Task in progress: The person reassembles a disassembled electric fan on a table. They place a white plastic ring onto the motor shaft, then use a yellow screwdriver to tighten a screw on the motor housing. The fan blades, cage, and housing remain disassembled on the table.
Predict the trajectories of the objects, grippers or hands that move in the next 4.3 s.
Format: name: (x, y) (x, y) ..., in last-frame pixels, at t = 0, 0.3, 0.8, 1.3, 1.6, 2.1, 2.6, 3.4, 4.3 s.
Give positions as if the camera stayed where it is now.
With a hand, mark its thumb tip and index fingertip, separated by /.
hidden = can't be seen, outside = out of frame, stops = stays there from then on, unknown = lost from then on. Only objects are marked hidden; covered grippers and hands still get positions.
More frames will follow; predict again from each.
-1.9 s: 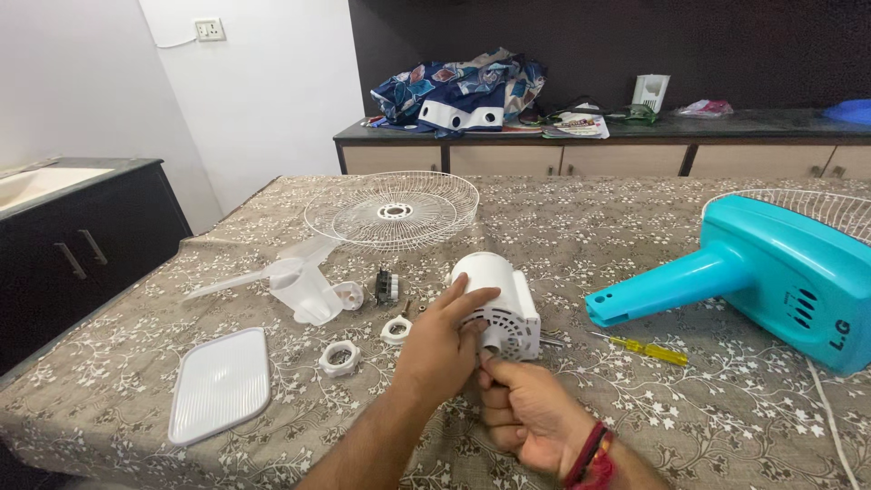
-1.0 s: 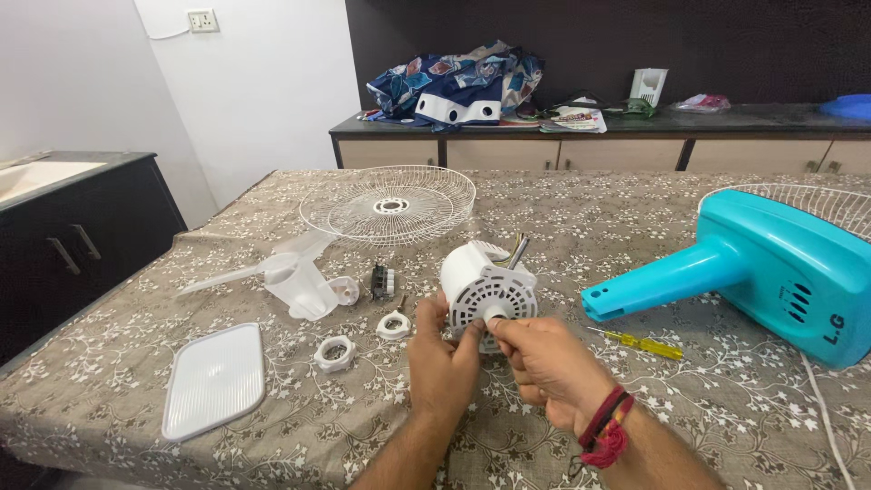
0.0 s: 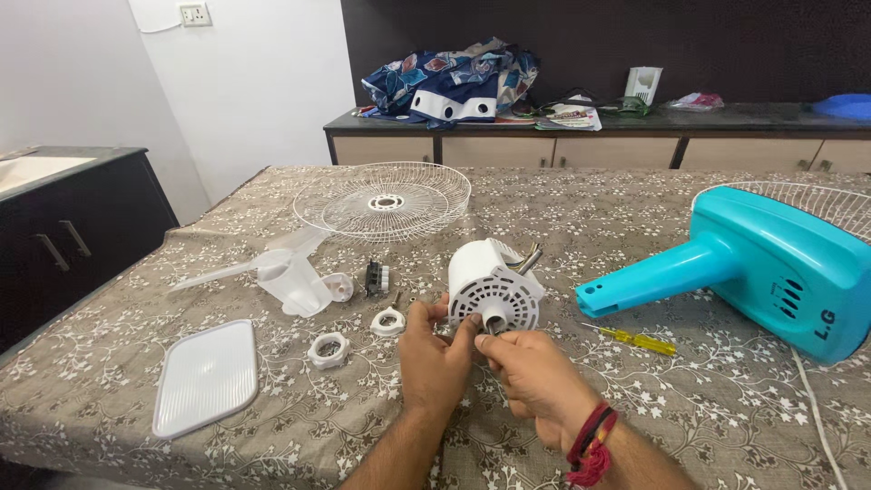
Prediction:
white fan motor housing: (491, 287) (492, 285) (502, 284) (484, 268) (481, 278) (480, 281) (480, 280) (475, 293) (474, 290)
left hand: (474, 317)/(449, 319) (470, 314)/(442, 304) (487, 320)/(460, 268) (466, 307)/(462, 251) (467, 320)/(459, 261) (469, 319)/(453, 260) (482, 319)/(464, 258) (480, 313)/(449, 263) (479, 291)/(453, 252)
right hand: (484, 338)/(497, 365) (491, 315)/(499, 340) (484, 312)/(482, 328) (495, 308)/(504, 326) (495, 312)/(504, 333) (492, 305)/(498, 326) (494, 295)/(497, 324) (526, 300)/(532, 322) (493, 342)/(499, 334)

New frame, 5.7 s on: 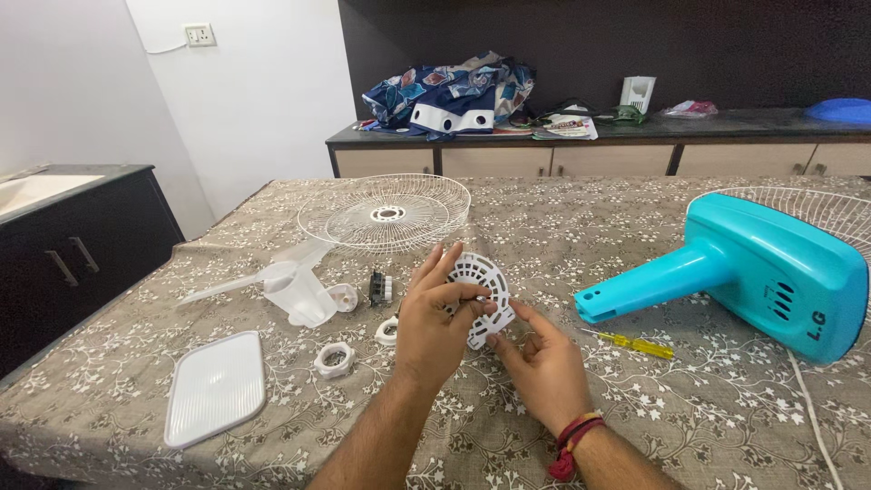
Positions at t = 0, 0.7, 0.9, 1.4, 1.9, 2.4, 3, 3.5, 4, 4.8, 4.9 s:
right hand: (492, 342)/(510, 307) (545, 339)/(530, 325) (529, 317)/(509, 299) (533, 332)/(527, 316) (467, 337)/(471, 326) (465, 333)/(475, 331) (466, 336)/(479, 338) (467, 339)/(479, 349) (465, 338)/(484, 354) (477, 323)/(490, 344) (508, 332)/(507, 334)

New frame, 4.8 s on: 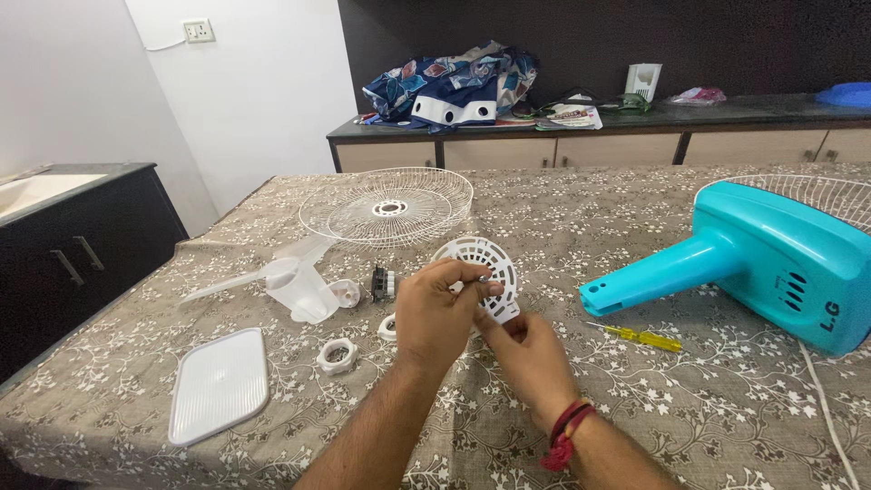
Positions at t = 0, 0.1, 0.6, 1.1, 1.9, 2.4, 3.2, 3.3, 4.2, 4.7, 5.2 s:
left hand: (485, 280)/(491, 277) (488, 284)/(490, 280) (482, 279)/(487, 275) (489, 286)/(492, 282) (497, 282)/(488, 278) (492, 273)/(493, 276) (480, 270)/(480, 270) (480, 270)/(479, 270) (484, 269)/(479, 278) (478, 267)/(468, 272) (478, 269)/(470, 274)
right hand: (480, 317)/(493, 338) (512, 326)/(511, 328) (552, 303)/(559, 289) (505, 350)/(501, 335) (508, 322)/(510, 329) (506, 320)/(512, 327) (509, 327)/(505, 320) (509, 328)/(506, 320) (507, 298)/(520, 324) (516, 334)/(527, 352) (509, 370)/(506, 356)

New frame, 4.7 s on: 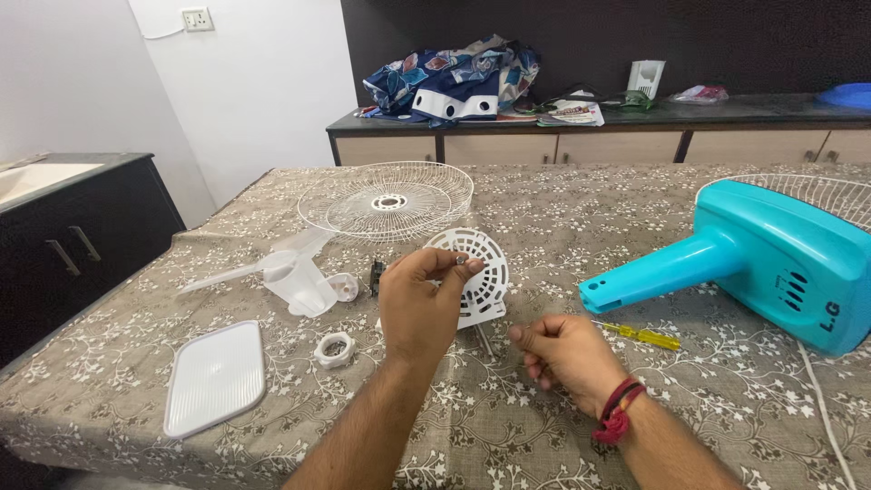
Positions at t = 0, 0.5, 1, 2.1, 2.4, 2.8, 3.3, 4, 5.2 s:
white fan motor housing: (474, 275) (474, 278) (472, 280) (473, 265) (472, 264) (475, 270) (478, 269) (469, 278) (462, 295)
left hand: (476, 263)/(466, 268) (476, 266)/(468, 270) (473, 266)/(467, 269) (471, 275)/(471, 269) (467, 270)/(467, 269) (479, 274)/(469, 274) (477, 272)/(469, 274) (474, 299)/(466, 294) (470, 357)/(411, 292)
right hand: (513, 331)/(524, 349) (506, 367)/(502, 353) (526, 344)/(524, 344) (468, 310)/(472, 302) (474, 311)/(465, 300) (484, 314)/(477, 299) (467, 321)/(467, 314) (475, 329)/(475, 317) (474, 335)/(475, 323)

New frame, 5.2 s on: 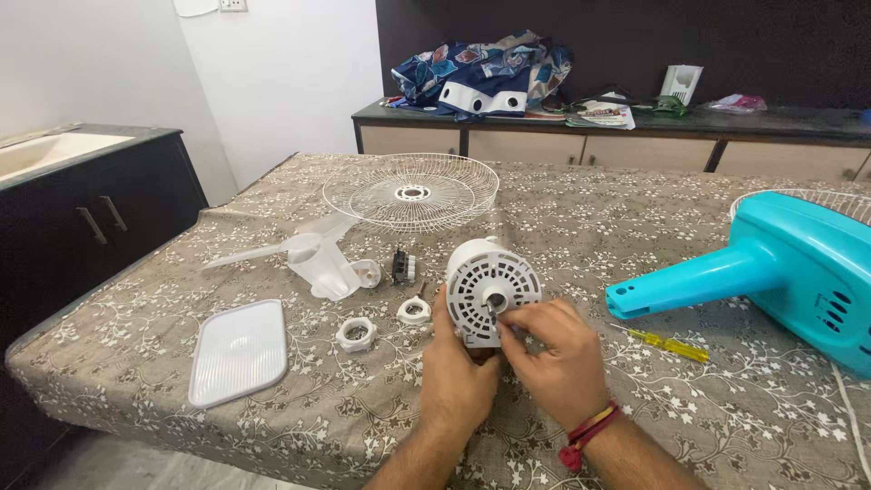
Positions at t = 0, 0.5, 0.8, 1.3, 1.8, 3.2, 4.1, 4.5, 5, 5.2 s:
white fan motor housing: (491, 290) (499, 289) (505, 289) (506, 293) (511, 292) stops
small metal screw: (491, 310) (503, 313) (516, 322) (511, 325) (516, 323) (517, 323) hidden hidden hidden hidden
left hand: (496, 352)/(439, 283) (501, 348)/(446, 291) (490, 345)/(449, 294) (486, 346)/(450, 288) (487, 342)/(458, 291) stops
right hand: (503, 330)/(506, 318) (500, 337)/(508, 329) (516, 328)/(523, 324) (519, 335)/(518, 327) (518, 331)/(525, 334) (520, 332)/(530, 332) (517, 329)/(539, 332) (515, 328)/(532, 329) (518, 329)/(535, 329) (518, 326)/(539, 323)

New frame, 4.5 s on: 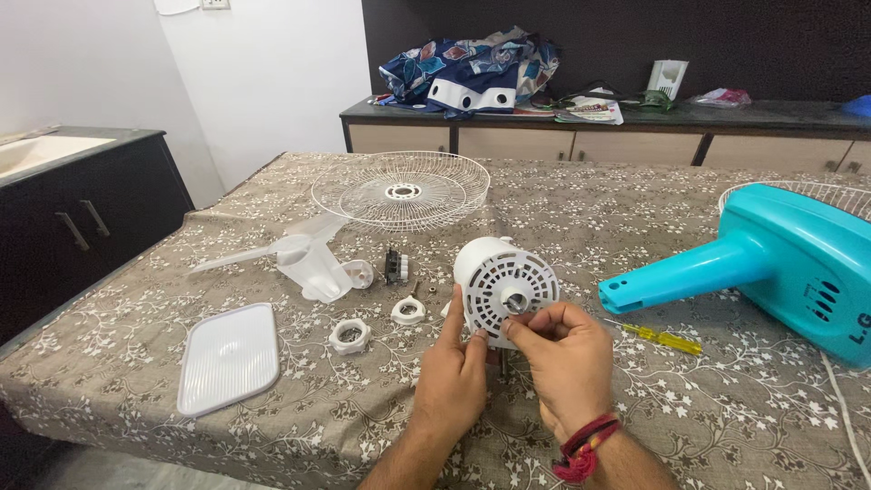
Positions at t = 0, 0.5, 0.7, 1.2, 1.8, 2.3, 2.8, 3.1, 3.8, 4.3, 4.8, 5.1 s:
yellow screwdriver: (659, 338) (659, 338) (659, 338) (659, 338) (659, 338) (659, 338) (659, 338) (636, 326) (684, 346) hidden hidden hidden
right hand: (508, 326)/(525, 327) (511, 327)/(528, 327) (511, 323)/(532, 320) (508, 318)/(518, 321) (509, 320)/(519, 327) (507, 320)/(517, 324) (596, 321)/(600, 311) (638, 341)/(639, 322) (577, 345)/(590, 340) (547, 347)/(549, 325) (539, 349)/(531, 338) (539, 351)/(536, 337)

